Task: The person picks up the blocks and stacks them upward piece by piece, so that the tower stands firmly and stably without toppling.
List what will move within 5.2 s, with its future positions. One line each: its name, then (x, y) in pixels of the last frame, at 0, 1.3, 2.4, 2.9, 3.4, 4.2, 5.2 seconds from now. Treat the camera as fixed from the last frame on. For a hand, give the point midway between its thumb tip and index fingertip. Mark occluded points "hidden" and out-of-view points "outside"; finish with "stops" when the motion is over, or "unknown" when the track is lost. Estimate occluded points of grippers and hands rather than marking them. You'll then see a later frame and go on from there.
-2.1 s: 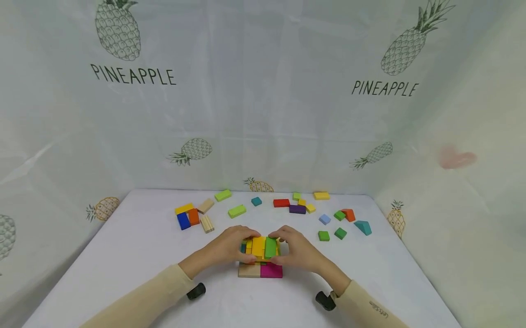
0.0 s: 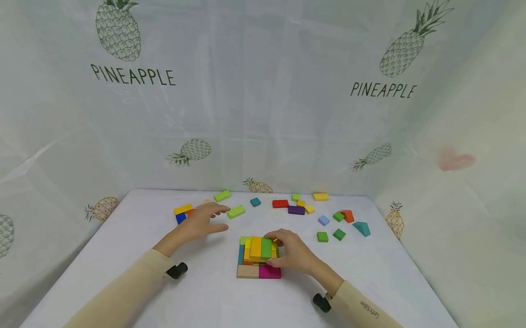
striped natural wood block: hidden (212, 233) (258, 237) (260, 239) stops
left hand: (229, 222) (210, 237) (257, 241) (262, 243) (262, 244) (262, 243) (236, 213)

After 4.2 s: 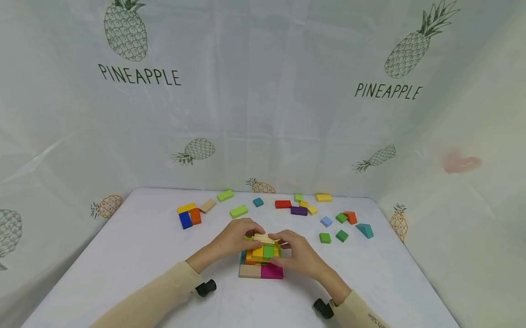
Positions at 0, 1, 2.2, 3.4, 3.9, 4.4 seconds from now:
lime green rectangular block: (239, 211) (239, 210) (246, 223) (264, 248) stops
left hand: (265, 243) (239, 213) (244, 227) (262, 253) stops

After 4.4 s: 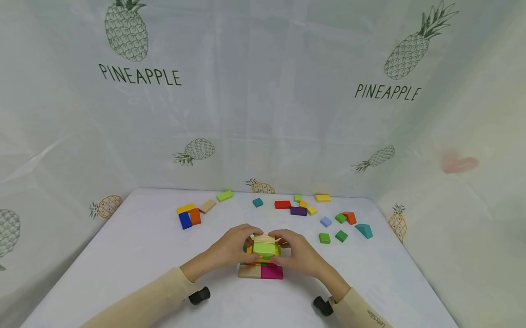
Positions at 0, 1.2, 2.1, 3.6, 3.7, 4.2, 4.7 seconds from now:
dark blue rectangular block: (185, 220) (185, 220) (185, 220) (183, 228) (183, 229) (202, 229) (240, 232)
left hand: (262, 250) (262, 251) (237, 231) (181, 233) (180, 234) (199, 233) (239, 236)

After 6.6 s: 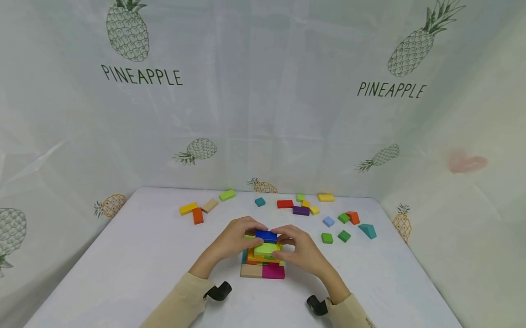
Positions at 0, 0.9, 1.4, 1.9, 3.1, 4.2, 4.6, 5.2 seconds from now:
orange rectangular block: (198, 216) (198, 216) (198, 216) (198, 215) (198, 226) (254, 239) (265, 245) (265, 245)
left hand: (267, 239) (255, 228) (211, 209) (204, 218) (195, 229) (254, 243) (266, 250) (263, 244)

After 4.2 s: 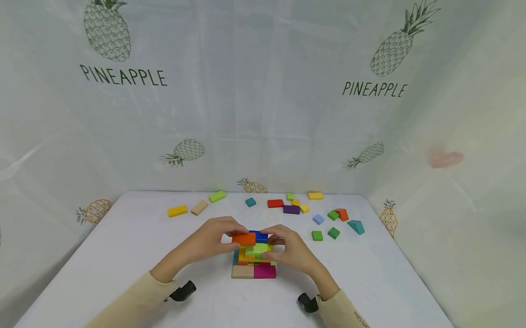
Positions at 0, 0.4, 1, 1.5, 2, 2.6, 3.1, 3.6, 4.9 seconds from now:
orange rectangular block: (243, 240) (255, 245) stops
left hand: (244, 244) (256, 250) (254, 244) (254, 247) (255, 246) (255, 246) (255, 246) (255, 246) (198, 209)

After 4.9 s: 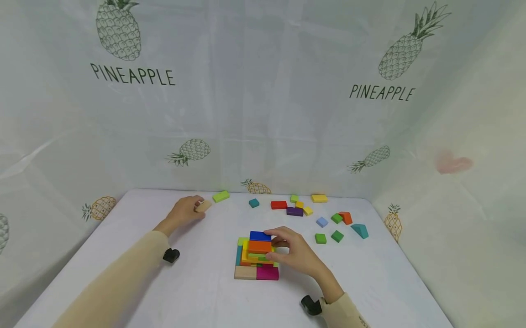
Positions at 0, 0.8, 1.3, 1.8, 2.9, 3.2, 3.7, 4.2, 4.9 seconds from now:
plain natural wood block: (203, 207) (220, 213) (247, 225) (259, 233) stops
left hand: (202, 209) (219, 217) (248, 230) (260, 237) (261, 236) (256, 233) (211, 209) (184, 211) (180, 213)

